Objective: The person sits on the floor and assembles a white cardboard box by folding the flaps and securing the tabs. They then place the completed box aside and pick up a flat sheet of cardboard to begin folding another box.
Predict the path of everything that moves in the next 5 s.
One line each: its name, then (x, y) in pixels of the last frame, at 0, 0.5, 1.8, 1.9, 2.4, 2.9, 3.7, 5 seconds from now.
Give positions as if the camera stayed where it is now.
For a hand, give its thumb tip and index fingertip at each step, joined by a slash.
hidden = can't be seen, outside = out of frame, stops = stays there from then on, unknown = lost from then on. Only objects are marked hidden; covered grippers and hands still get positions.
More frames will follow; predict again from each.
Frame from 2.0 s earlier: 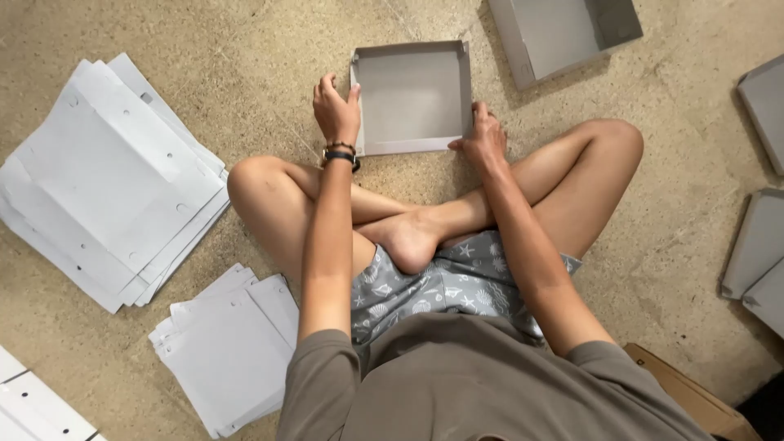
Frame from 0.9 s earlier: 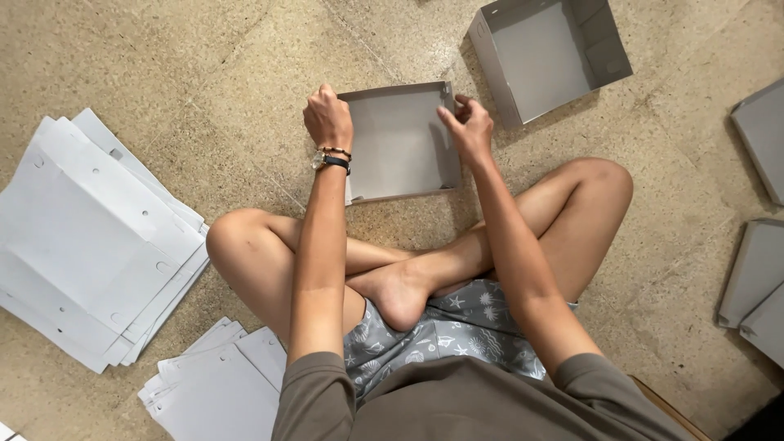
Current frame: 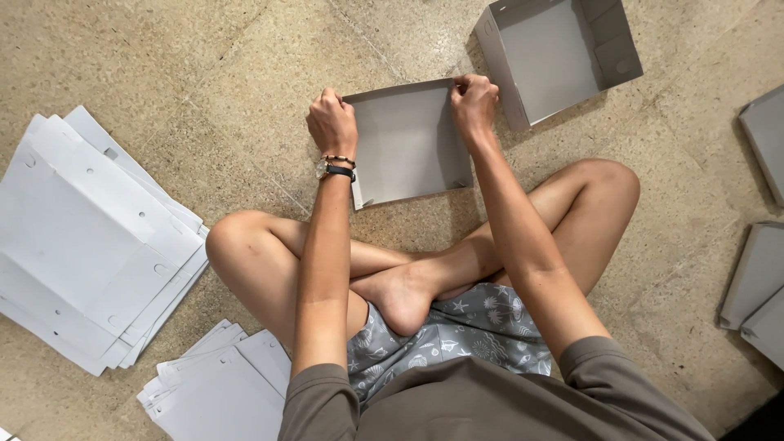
shallow white cardboard lid with grey inside: (407, 142) (405, 138) (404, 146) (404, 146) (403, 147) (408, 142) (400, 123) (400, 124)
left hand: (337, 103)/(339, 102) (332, 101)/(343, 105) (348, 137)/(334, 130) (381, 193)/(361, 180) (364, 198)/(373, 200) (404, 207)/(405, 190) (406, 191)/(394, 165) (409, 201)/(410, 169)
right hand: (455, 87)/(454, 79) (454, 80)/(453, 88) (464, 130)/(470, 114) (457, 184)/(465, 159) (449, 196)/(455, 187) (449, 193)/(461, 165) (406, 202)/(435, 161) (401, 198)/(428, 161)

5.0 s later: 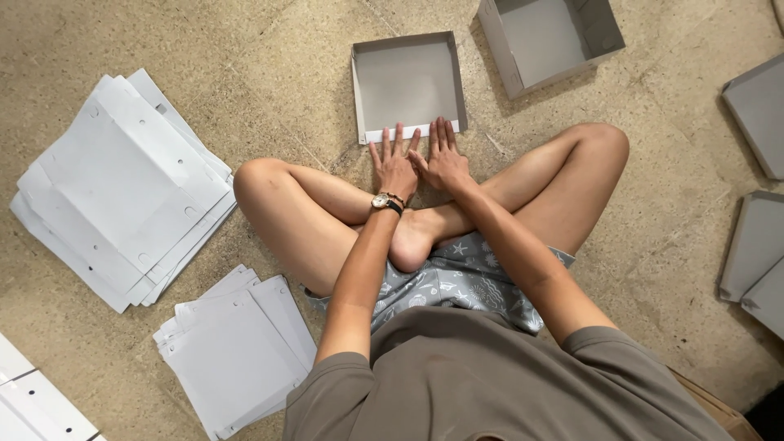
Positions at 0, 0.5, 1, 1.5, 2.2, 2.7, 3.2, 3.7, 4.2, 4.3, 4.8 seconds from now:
left hand: (415, 160)/(417, 129) (397, 159)/(389, 129) (416, 159)/(411, 128) (400, 159)/(388, 130) (414, 159)/(387, 127) (405, 159)/(384, 129) (418, 161)/(427, 133) (403, 161)/(386, 130) (423, 160)/(418, 128) (418, 157)/(390, 125) (412, 158)/(384, 127)
right hand: (408, 153)/(433, 124) (401, 158)/(407, 130) (410, 152)/(436, 123) (398, 158)/(404, 130) (412, 150)/(439, 120) (401, 153)/(417, 124) (417, 155)/(438, 120) (401, 159)/(404, 132) (416, 149)/(440, 119) (417, 147)/(441, 118) (411, 148)/(431, 120)

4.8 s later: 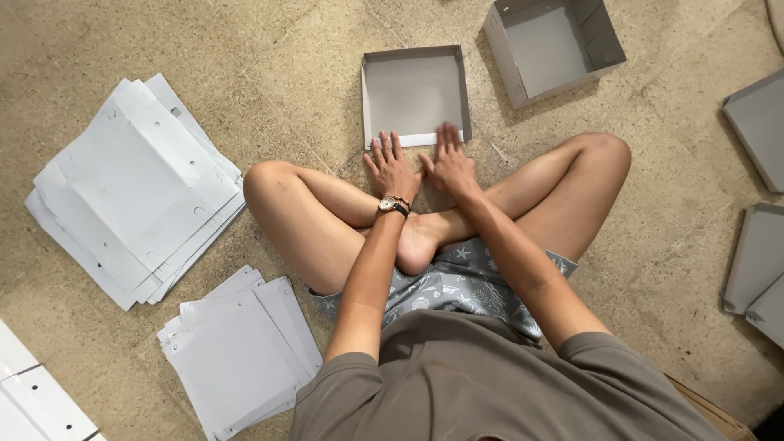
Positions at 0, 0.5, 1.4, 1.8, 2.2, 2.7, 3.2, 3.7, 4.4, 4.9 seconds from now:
shallow white cardboard lid with grey inside: (415, 97) (416, 100) (412, 103) (413, 102) (412, 105) (409, 104) (402, 92) (392, 92) (390, 92) (383, 97)
left hand: (419, 164)/(393, 133) (407, 159)/(400, 130) (367, 150)/(367, 152) (364, 151)/(368, 152) (368, 152)/(372, 153) (366, 154)/(368, 155) (385, 126)/(366, 116) (438, 144)/(432, 127) (440, 141)/(435, 139) (432, 141)/(435, 117)
right hand: (418, 155)/(438, 128) (434, 146)/(438, 130) (463, 139)/(466, 140) (466, 141)/(465, 143) (463, 143)/(464, 145) (461, 139)/(463, 142) (457, 122)/(457, 132) (444, 132)/(441, 134) (440, 131)/(437, 135) (442, 131)/(439, 120)

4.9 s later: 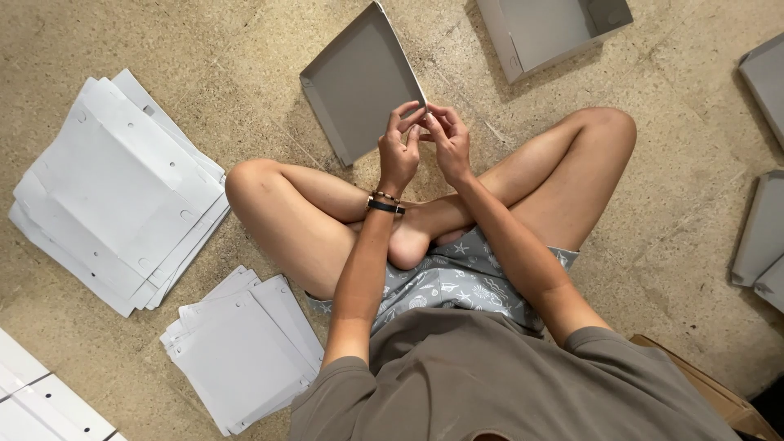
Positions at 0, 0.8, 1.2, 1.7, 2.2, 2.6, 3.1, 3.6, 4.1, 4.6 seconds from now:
shallow white cardboard lid with grey inside: (363, 83) (418, 82) (396, 50) (387, 91) (381, 120) (381, 117) (380, 125) (376, 125) (373, 125) (356, 124)
left hand: (419, 128)/(421, 102) (414, 166)/(414, 161) (438, 108)/(427, 106) (444, 101)/(435, 90) (433, 91)/(426, 91) (421, 104)/(423, 96) (427, 105)/(428, 96) (427, 106)/(429, 96) (432, 111)/(435, 102) (422, 101)/(416, 98)
right hand: (430, 117)/(426, 103) (492, 73)/(491, 73) (428, 129)/(450, 83) (438, 115)/(454, 97) (440, 111)/(441, 105) (450, 104)/(444, 102) (446, 105)/(444, 102) (441, 104)/(438, 101) (438, 107)/(437, 102) (424, 132)/(416, 107)

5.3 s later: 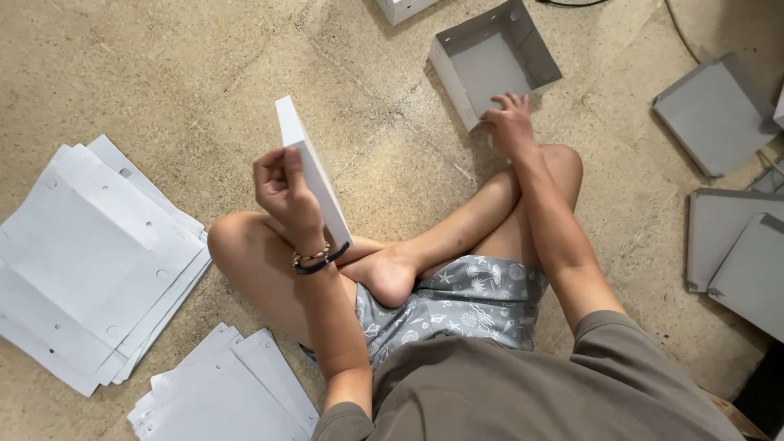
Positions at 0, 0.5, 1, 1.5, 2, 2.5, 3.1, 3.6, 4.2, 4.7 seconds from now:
shallow white cardboard lid with grey inside: (314, 174) (259, 185) (266, 196) (346, 173) (388, 128) (360, 129) (369, 129) (364, 133) (356, 140) (362, 139)
deep cardboard box base with grey inside: (494, 65) (403, 120) (362, 144) stops
left hand: (290, 152)/(285, 153) (181, 210)/(191, 202) (184, 208)/(196, 187) (262, 170)/(275, 155) (354, 180)/(337, 164) (335, 183)/(314, 171) (338, 176)/(319, 164) (330, 177)/(315, 167) (322, 183)/(310, 174) (325, 185)/(313, 175)
right hand: (484, 125)/(483, 120) (390, 177)/(393, 178) (371, 207)/(369, 195) (417, 163)/(405, 155) (443, 134)/(441, 129) (410, 128)/(421, 115) (420, 130)/(433, 116) (413, 137)/(421, 126) (405, 141)/(410, 129) (398, 116)/(405, 109)

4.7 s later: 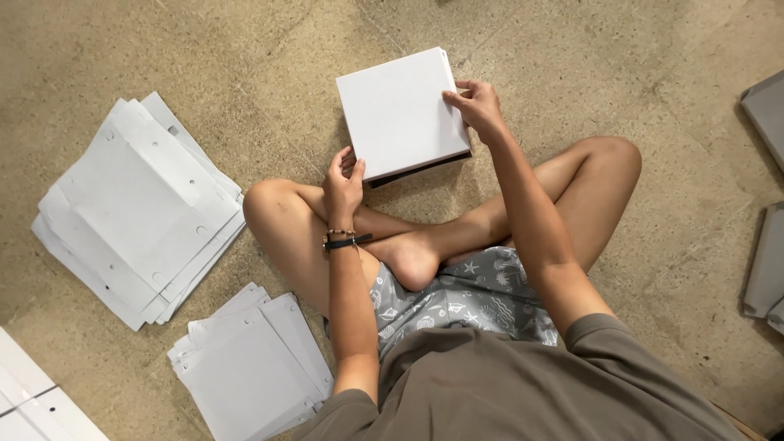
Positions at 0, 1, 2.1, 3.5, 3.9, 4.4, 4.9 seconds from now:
shallow white cardboard lid with grey inside: (403, 115) (421, 105) (395, 113) (376, 99) (403, 100) (390, 89) (448, 94)
left hand: (361, 160)/(350, 149) (438, 169)/(432, 167) (456, 163)/(451, 154) (414, 156)/(409, 154) (351, 165)/(354, 161) (361, 158)/(362, 154) (403, 187)/(419, 186)
right hand: (444, 93)/(452, 85) (456, 131)/(471, 99) (462, 158)/(460, 157) (450, 171)/(434, 152) (480, 133)/(470, 121) (453, 101)/(449, 101) (567, 110)/(545, 78)

